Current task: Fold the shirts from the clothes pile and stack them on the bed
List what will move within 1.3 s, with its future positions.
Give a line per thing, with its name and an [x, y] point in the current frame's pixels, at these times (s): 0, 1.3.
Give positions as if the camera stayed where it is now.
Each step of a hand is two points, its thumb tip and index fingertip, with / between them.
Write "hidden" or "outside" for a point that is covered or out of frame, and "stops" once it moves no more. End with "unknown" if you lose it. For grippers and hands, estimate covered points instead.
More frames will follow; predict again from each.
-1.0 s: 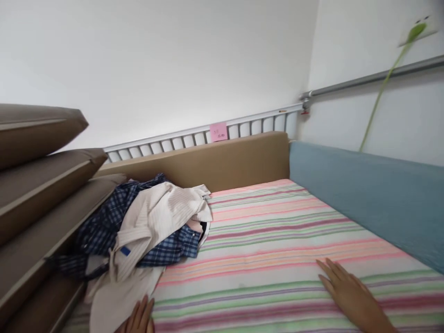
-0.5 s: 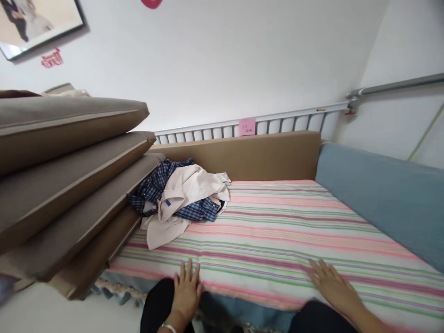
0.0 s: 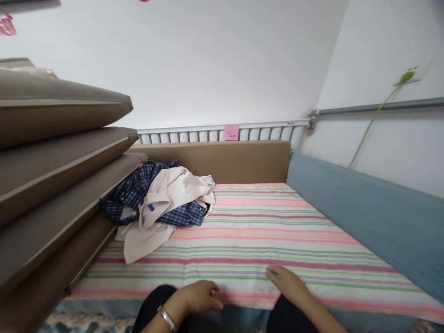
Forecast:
left hand: [222, 304]/[223, 290] [181, 208]/[191, 222]
right hand: [267, 272]/[264, 272] [246, 211]/[247, 231]

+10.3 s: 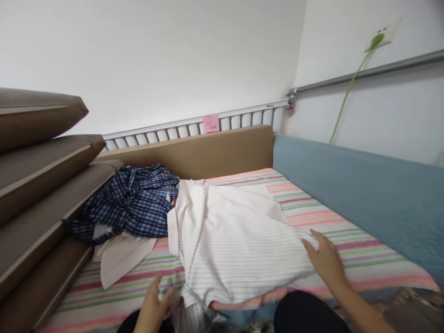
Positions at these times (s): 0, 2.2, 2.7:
white striped shirt: [232, 240] [225, 245] [234, 238]
right hand: [300, 236]/[303, 229] [316, 245]/[320, 246] [314, 265]/[314, 260]

